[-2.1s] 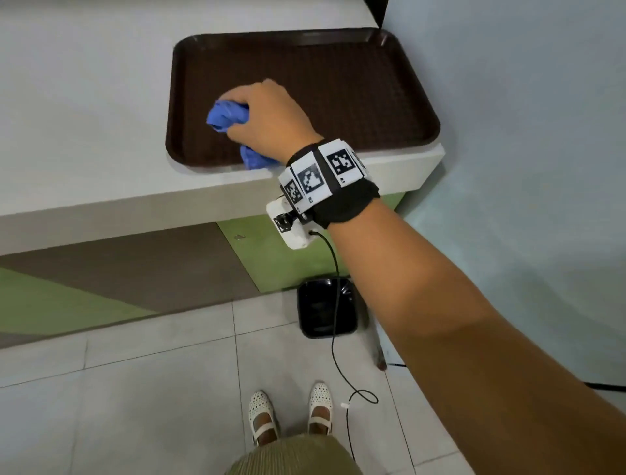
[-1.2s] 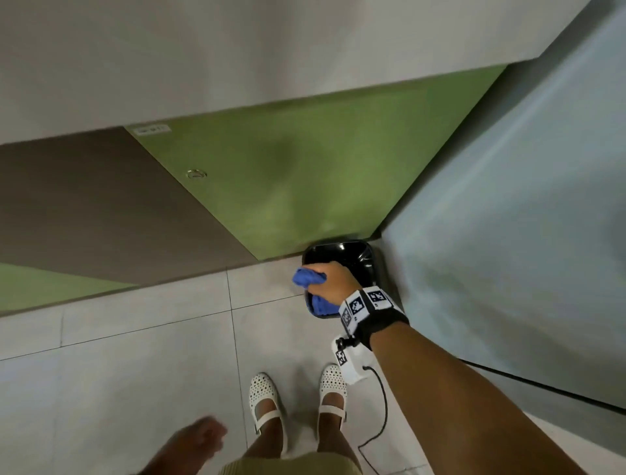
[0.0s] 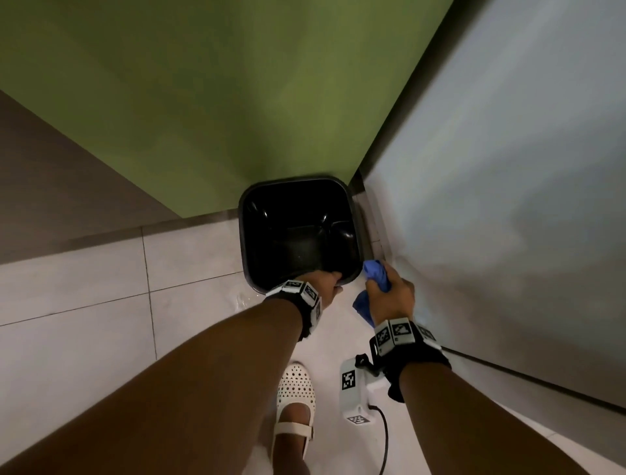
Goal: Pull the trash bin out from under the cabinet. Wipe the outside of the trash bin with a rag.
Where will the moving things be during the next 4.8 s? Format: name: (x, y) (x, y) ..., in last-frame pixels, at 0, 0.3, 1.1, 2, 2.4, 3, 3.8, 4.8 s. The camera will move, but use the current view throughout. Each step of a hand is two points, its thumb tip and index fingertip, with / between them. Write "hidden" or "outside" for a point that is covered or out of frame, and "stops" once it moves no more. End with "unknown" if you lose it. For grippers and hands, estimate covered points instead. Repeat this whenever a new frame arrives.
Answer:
blue rag: (373, 280) (366, 270) (277, 238) (309, 232) (287, 232) (266, 250) (334, 249) (338, 253)
black plastic trash bin: (300, 235) (291, 246) (298, 257) (278, 260) (282, 261) (285, 261) (286, 266) (288, 268)
left hand: (341, 287)/(339, 272) (342, 263)/(336, 248) (250, 217)/(261, 231) (238, 220)/(252, 238) (236, 219)/(248, 231) (237, 220)/(248, 230) (248, 224)/(257, 245) (245, 220)/(255, 245)
right hand: (369, 280)/(378, 265) (361, 268)/(369, 259) (264, 240)/(285, 217) (296, 240)/(301, 218) (270, 241)/(278, 218) (242, 271)/(250, 245) (324, 254)/(337, 234) (326, 256)/(345, 235)

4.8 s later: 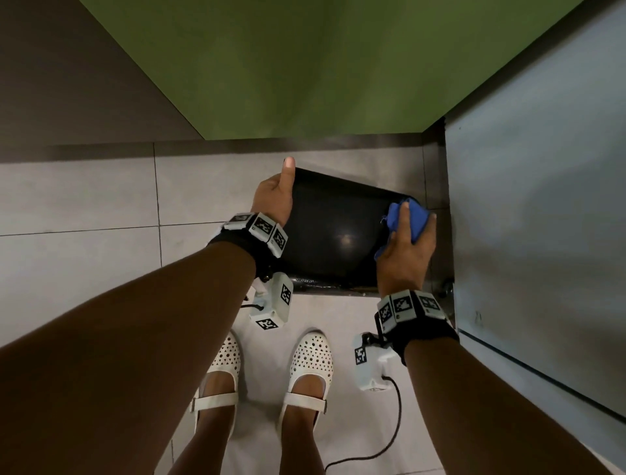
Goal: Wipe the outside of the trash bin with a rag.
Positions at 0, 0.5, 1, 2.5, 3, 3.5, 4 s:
blue rag: (403, 220) (400, 216) (317, 200) (302, 185) (396, 179) (305, 182) (381, 168)
black plastic trash bin: (347, 233) (337, 233) (349, 208) (352, 196) (340, 203) (349, 194) (337, 202)
left hand: (290, 155)/(297, 192) (276, 224)/(296, 257) (270, 182)/(271, 201) (272, 155)/(279, 188) (275, 176)/(261, 180) (275, 156)/(273, 173) (276, 154)/(304, 190)
right hand: (386, 221)/(417, 197) (384, 219)/(408, 195) (305, 212)/(305, 185) (289, 196)/(294, 170) (394, 175)/(404, 160) (295, 193)/(300, 166) (380, 164)/(384, 155)

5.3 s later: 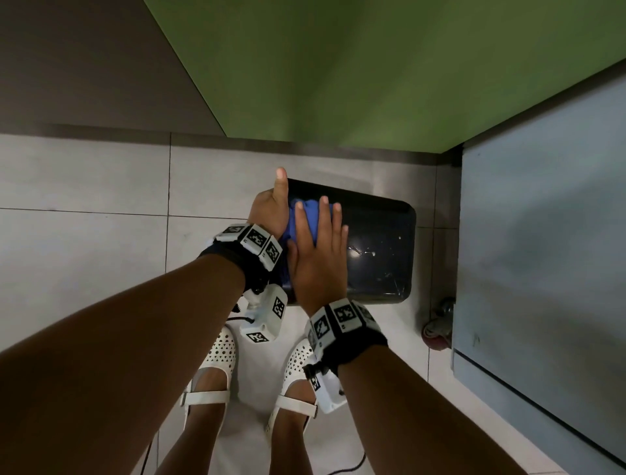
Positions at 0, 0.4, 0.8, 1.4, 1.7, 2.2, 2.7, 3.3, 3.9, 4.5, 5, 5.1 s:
blue rag: (308, 220) (394, 220) (318, 223) (365, 246) (328, 199) (314, 227) (320, 207) (317, 217) (365, 241) (345, 194) (396, 204) (412, 203)
black plastic trash bin: (349, 244) (342, 244) (352, 244) (340, 243) (345, 245) (354, 235) (358, 228) (356, 227) (345, 219) (351, 210) (354, 221) (356, 220)
left hand: (281, 166)/(292, 212) (283, 169)/(285, 214) (280, 167)/(289, 212) (280, 167)/(285, 213) (282, 166)/(288, 211) (288, 156)/(294, 200) (292, 153)/(298, 198) (291, 153)/(300, 198) (298, 240)/(302, 268) (301, 180)/(315, 234) (305, 161)/(308, 202) (306, 159)/(310, 199)
right hand: (289, 233)/(301, 206) (385, 229)/(406, 203) (302, 237)/(315, 205) (344, 262)/(362, 232) (319, 209)/(331, 177) (294, 245)/(311, 212) (313, 217)/(319, 199) (299, 227)/(302, 207) (355, 241)/(364, 219) (345, 189)/(354, 168) (400, 196)/(401, 185) (421, 195)/(421, 186)

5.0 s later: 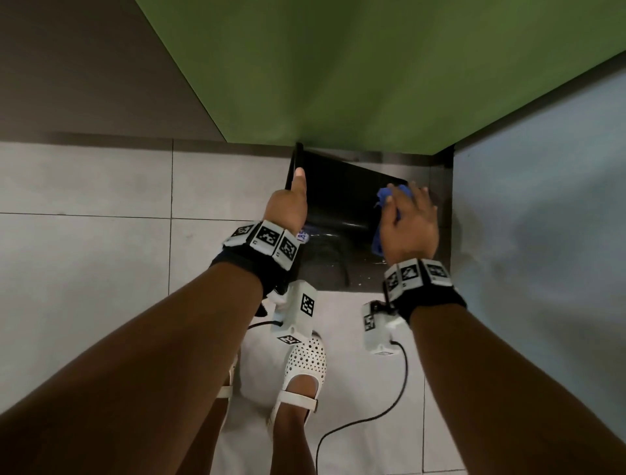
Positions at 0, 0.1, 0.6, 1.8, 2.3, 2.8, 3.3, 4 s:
blue rag: (387, 205) (403, 204) (326, 199) (351, 184) (383, 196) (411, 207) (402, 204) (370, 173)
black plastic trash bin: (347, 221) (349, 221) (360, 218) (356, 216) (358, 209) (353, 212) (345, 211) (342, 205)
left hand: (300, 166)/(304, 204) (301, 164)/(306, 201) (297, 165)/(301, 193) (285, 163)/(278, 153) (288, 161)/(279, 154) (302, 126)/(302, 156) (294, 184)/(306, 218) (297, 178)/(297, 213)
right hand: (391, 197)/(392, 187) (411, 196)/(412, 187) (319, 207)/(323, 181) (350, 190)/(366, 161) unknown

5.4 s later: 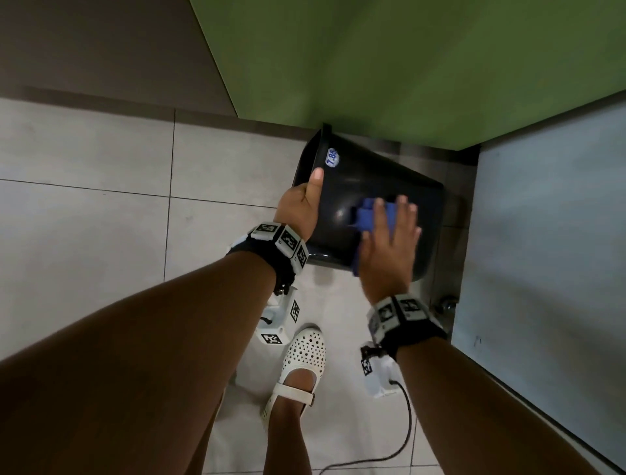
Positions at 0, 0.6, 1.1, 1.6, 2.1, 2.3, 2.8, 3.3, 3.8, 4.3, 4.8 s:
blue rag: (373, 218) (326, 230) (415, 217) (404, 191) (334, 158) (328, 182) (419, 221) (348, 167) (336, 193) (428, 220) (360, 214)
black plastic trash bin: (367, 203) (370, 210) (364, 209) (345, 229) (372, 232) (361, 251) (347, 248) (366, 230) (369, 233) (361, 230) (369, 233)
left hand: (316, 166)/(320, 203) (318, 166)/(329, 197) (314, 152)/(315, 184) (308, 182)/(323, 214) (313, 154)/(326, 191) (305, 165)/(312, 203) (300, 158)/(307, 202) (312, 137)/(321, 180) (314, 143)/(321, 189) (313, 145)/(315, 187) (318, 145)/(321, 186)
right hand: (369, 231)/(381, 201) (316, 242)/(328, 212) (409, 221)/(427, 198) (404, 196)/(412, 177) (334, 165)/(339, 143) (326, 193)/(330, 169) (418, 222)/(434, 207) (339, 172)/(348, 146) (320, 208)/(334, 177) (419, 227)/(442, 210) (343, 227)/(361, 197)

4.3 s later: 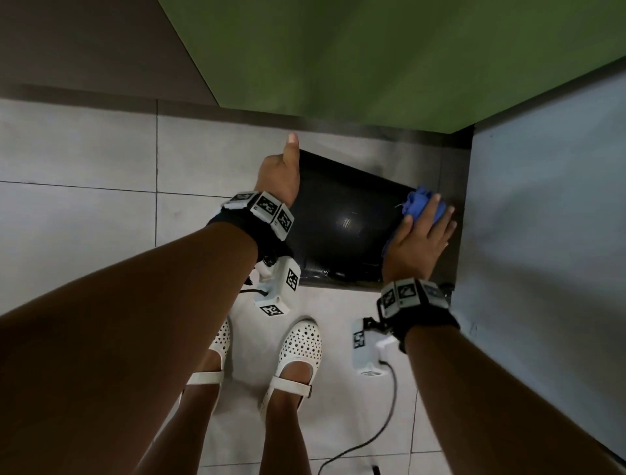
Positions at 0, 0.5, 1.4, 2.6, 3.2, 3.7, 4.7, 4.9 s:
blue rag: (420, 207) (348, 203) (414, 206) (399, 227) (321, 186) (320, 187) (384, 214) (420, 207)
black plastic trash bin: (348, 219) (356, 222) (346, 219) (350, 204) (356, 191) (353, 202) stops
left hand: (294, 131)/(298, 175) (299, 131)/(304, 174) (299, 131)/(302, 173) (280, 193)/(295, 229) (285, 162)/(304, 202) (302, 151)/(306, 197) (293, 152)/(284, 161) (295, 146)/(281, 159)
right hand: (410, 214)/(434, 196) (329, 217)/(348, 184) (404, 208)/(431, 189) (387, 233)/(415, 212) (298, 202)/(307, 164) (304, 197)/(319, 165) (369, 222)/(389, 198) (421, 206)/(436, 191)

